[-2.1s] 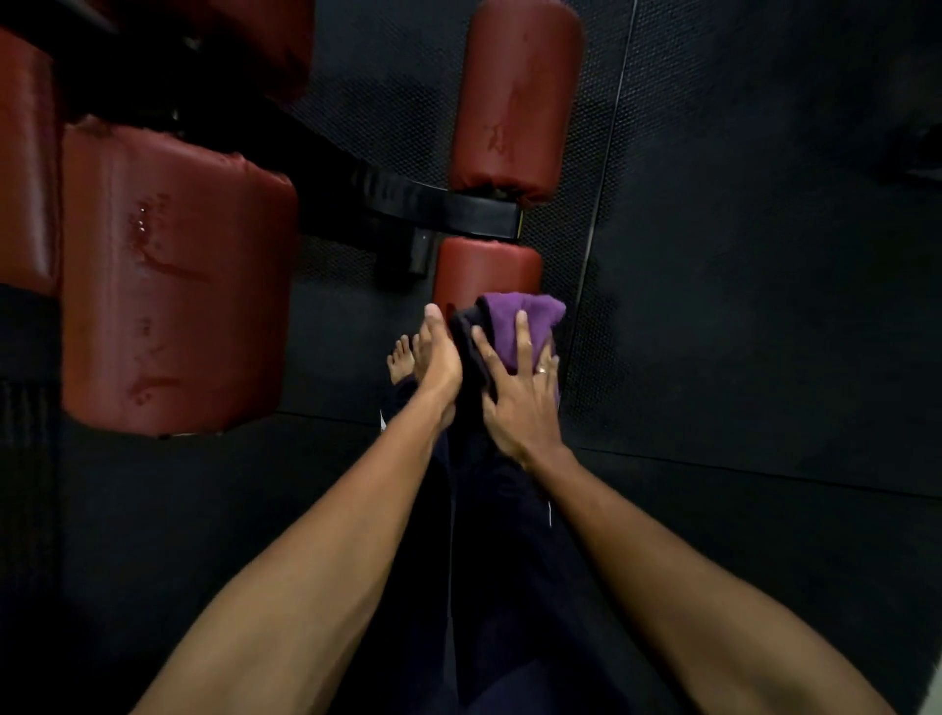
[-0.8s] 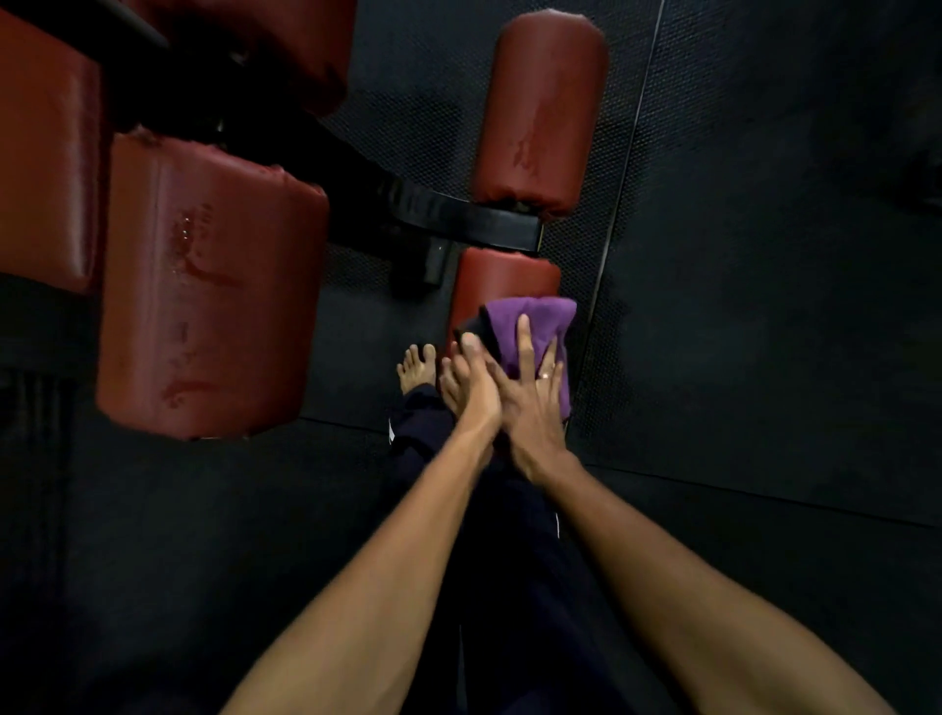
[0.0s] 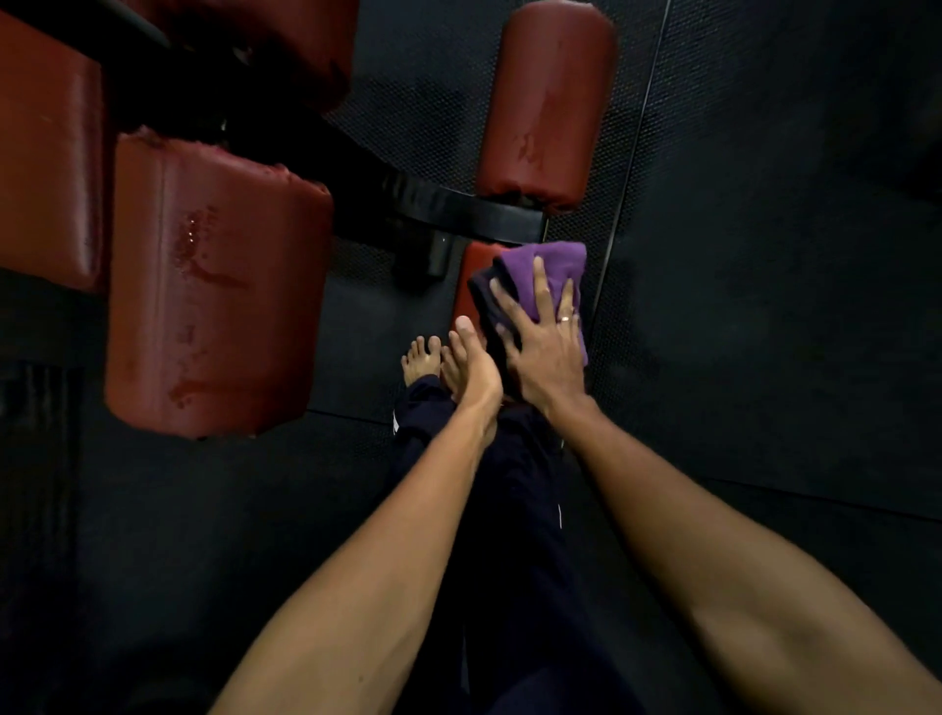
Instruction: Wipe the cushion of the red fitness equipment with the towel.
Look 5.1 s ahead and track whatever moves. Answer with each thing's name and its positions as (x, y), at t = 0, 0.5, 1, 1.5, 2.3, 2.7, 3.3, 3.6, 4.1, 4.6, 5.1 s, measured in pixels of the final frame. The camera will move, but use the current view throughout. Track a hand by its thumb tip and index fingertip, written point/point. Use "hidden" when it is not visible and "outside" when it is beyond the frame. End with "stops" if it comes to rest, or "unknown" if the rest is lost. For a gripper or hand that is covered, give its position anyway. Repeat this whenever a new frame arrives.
purple and dark gray towel: (534, 295) (540, 339) (562, 325) (528, 387) (159, 391) (198, 311) (259, 271) (205, 342) (220, 320) (232, 248) (221, 255)
left hand: (460, 323)/(452, 333) (438, 310)/(446, 334) (427, 330)/(431, 341) (395, 374)/(402, 359) outside/(58, 257) (91, 274)/(137, 261) (105, 270)/(139, 257) (110, 278)/(187, 292) (92, 268)/(167, 285) (96, 278)/(181, 294) (117, 287)/(150, 290)
right hand: (505, 322)/(509, 271) (498, 371)/(515, 321) (569, 313)/(583, 270) (527, 360)/(547, 292) (113, 396)/(182, 274) (107, 355)/(134, 242) (199, 203)/(304, 158) (120, 370)/(160, 282) (180, 301)/(255, 224) (172, 240)/(208, 150) (158, 306)/(138, 214)

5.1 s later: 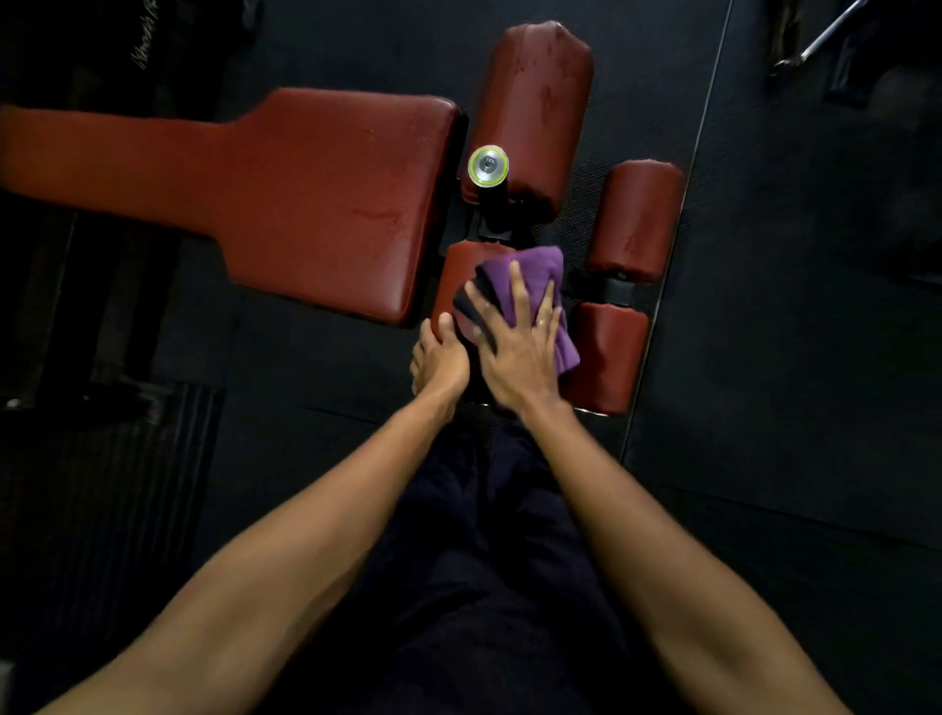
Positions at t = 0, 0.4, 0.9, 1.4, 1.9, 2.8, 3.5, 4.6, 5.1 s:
purple and dark gray towel: (518, 302) (532, 342) (525, 305) (508, 291) (524, 340) (513, 296) (503, 287) (513, 343) (523, 327)
left hand: (439, 317)/(426, 321) (424, 299)/(447, 328) (421, 292)/(448, 322) (426, 291)/(436, 315) (447, 315)/(433, 326) (428, 316)/(441, 327) (432, 325)/(447, 336) (426, 306)/(447, 325) (419, 304)/(453, 330)
right hand: (479, 327)/(478, 281) (500, 356)/(523, 315) (515, 290)/(535, 251) (473, 317)/(477, 270) (486, 370)/(505, 319) (477, 312)/(481, 265) (469, 311)/(478, 261) (475, 375)/(487, 325) (511, 314)/(543, 273)

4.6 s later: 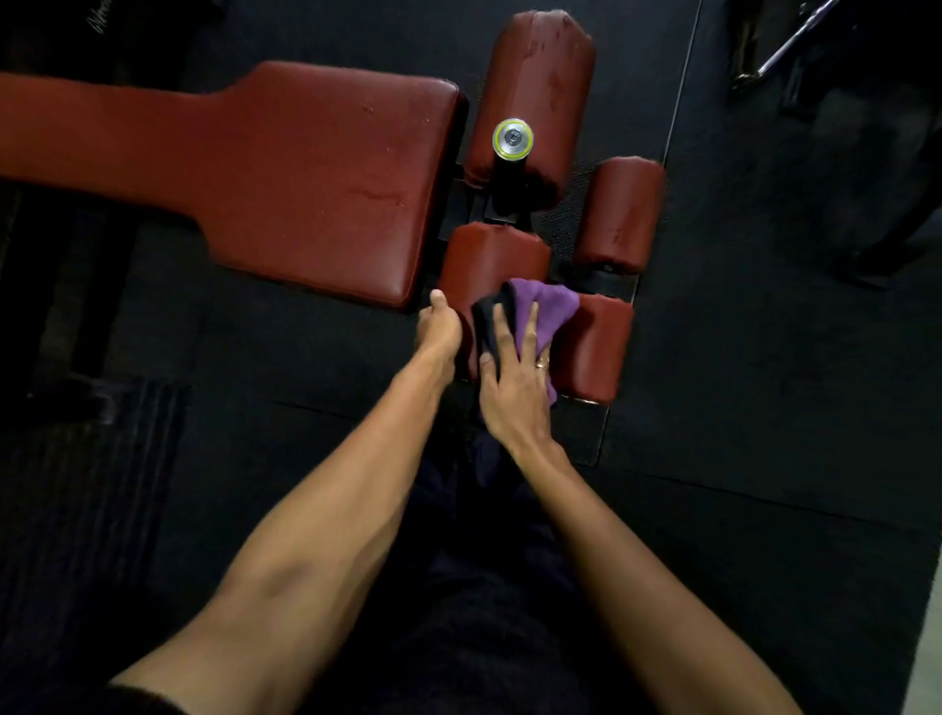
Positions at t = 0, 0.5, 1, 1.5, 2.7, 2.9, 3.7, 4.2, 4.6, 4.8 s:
purple and dark gray towel: (523, 324) (530, 309) (519, 268) (513, 324) (513, 303) (508, 321) (341, 422) (318, 341) (358, 203) (374, 164)
left hand: (430, 288)/(447, 311) (422, 287)/(452, 315) (423, 286)/(454, 314) (432, 297)/(459, 316) (420, 321)/(421, 323) (404, 343)/(388, 334) (262, 410)/(257, 393) (232, 311)/(227, 293) (260, 192)/(257, 177) (286, 149)/(284, 137)
right hand: (484, 356)/(496, 306) (520, 296)/(549, 256) (478, 289)/(486, 241) (468, 352)/(471, 303) (482, 346)/(471, 292) (489, 366)/(470, 314) (323, 430)/(303, 386) (292, 333)/(299, 291) (337, 204)/(345, 183) (354, 159)/(363, 132)

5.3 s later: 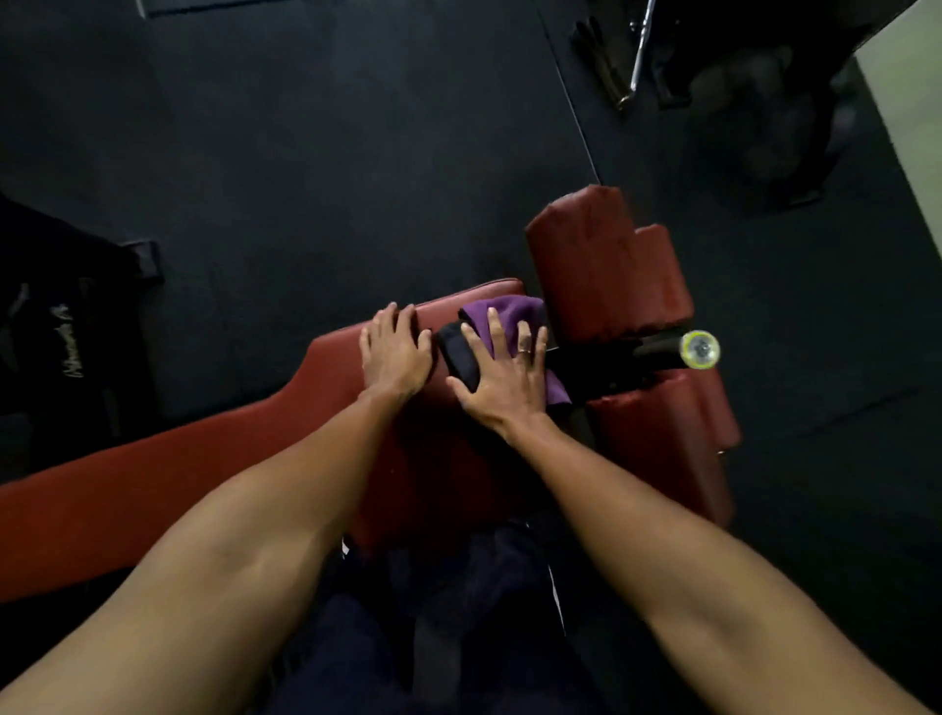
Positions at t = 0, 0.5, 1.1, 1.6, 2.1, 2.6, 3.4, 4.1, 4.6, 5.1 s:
purple and dark gray towel: (503, 343) (485, 312) (493, 300) (494, 301) (505, 310) (523, 364) (511, 374) (513, 420) (511, 442) (511, 461)
left hand: (422, 330)/(407, 305) (416, 326)/(404, 305) (414, 326)/(403, 305) (411, 326)/(400, 305) (413, 326)/(403, 302) (425, 345)/(406, 313) (431, 398)/(416, 359) (432, 400)/(419, 363) (444, 467)/(431, 431) (441, 469)/(431, 431)
right hand: (451, 382)/(467, 325) (441, 323)/(448, 294) (446, 297)/(460, 292) (444, 305)/(452, 290) (474, 307)/(482, 274) (487, 375)/(500, 327) (463, 397)/(469, 354) (483, 455)/(480, 409) (482, 482)/(484, 438) (478, 494)/(478, 453)

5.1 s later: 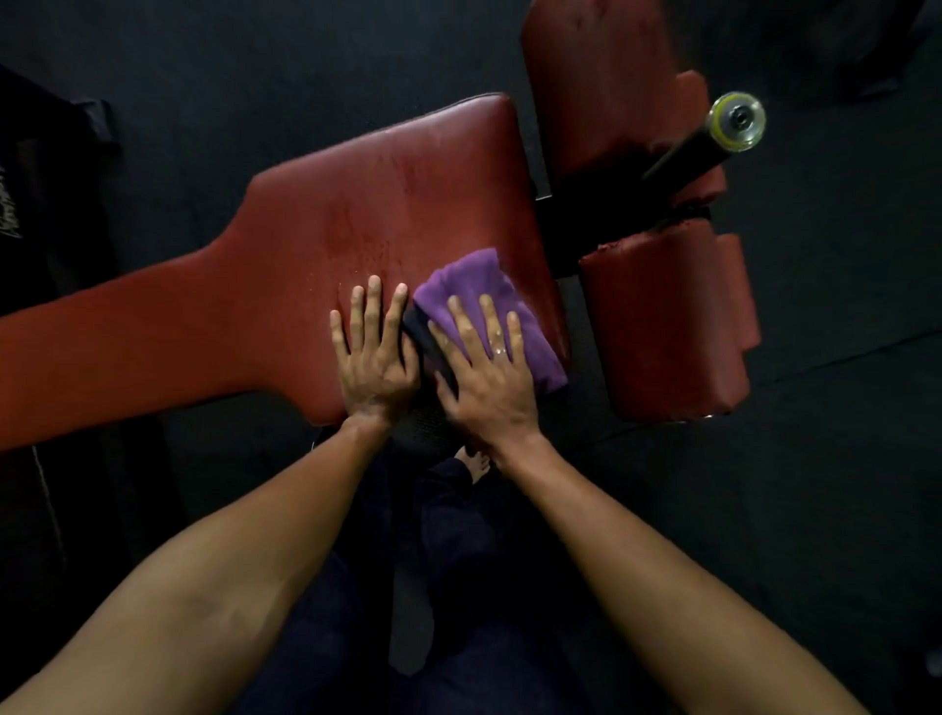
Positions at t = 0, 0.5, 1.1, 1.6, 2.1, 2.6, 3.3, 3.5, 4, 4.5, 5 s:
purple and dark gray towel: (483, 324) (528, 302) (493, 316) (471, 307) (407, 260) (382, 194) (341, 164) (372, 156) (338, 165) (318, 168) (334, 160)
left hand: (402, 333)/(390, 288) (404, 332)/(389, 288) (403, 333)/(390, 288) (375, 331)/(371, 291) (329, 266)/(313, 223) (305, 230)/(287, 188) (287, 212)/(265, 184) (291, 214)/(267, 182) (283, 215)/(254, 184) (276, 211)/(254, 186) (280, 219)/(254, 182)
right hand: (442, 361)/(443, 311) (505, 311)/(541, 262) (461, 337)/(466, 284) (447, 354)/(422, 304) (377, 301)/(358, 243) (336, 219)/(334, 150) (285, 175)/(311, 163) (332, 168)/(342, 147) (294, 168)/(303, 153) (295, 198)/(296, 172) (297, 192)/(281, 135)

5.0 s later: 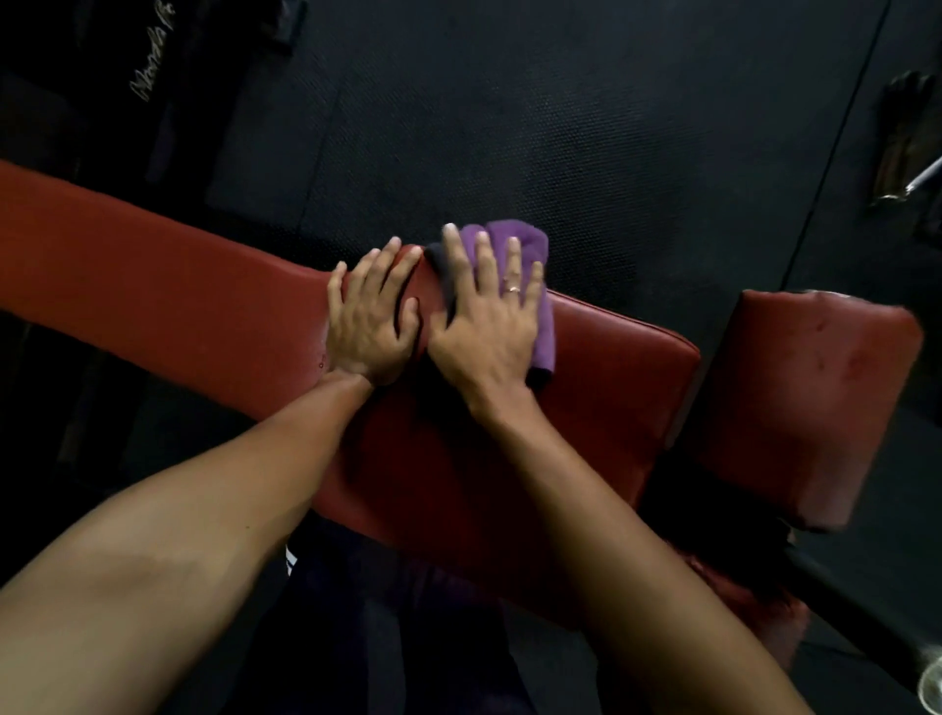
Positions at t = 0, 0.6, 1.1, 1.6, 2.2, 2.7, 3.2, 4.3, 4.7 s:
purple and dark gray towel: (496, 295) (474, 336) (502, 392) (489, 476) (479, 489) (430, 509) (379, 487) (405, 355) (335, 333)
left hand: (407, 302)/(406, 250) (407, 302)/(408, 252) (369, 371)/(361, 320) (348, 422)/(334, 374) (344, 447)/(329, 398) (343, 448)/(329, 399) (283, 397)/(272, 352) (276, 372)/(265, 325) (272, 357)/(265, 312)
right hand: (443, 303)/(462, 240) (430, 345)/(459, 282) (448, 395)/(487, 332) (471, 506)/(479, 432) (456, 522)/(471, 463) (422, 567)/(419, 509) (373, 521)/(348, 482) (382, 406)/(388, 334) (315, 356)/(319, 299)

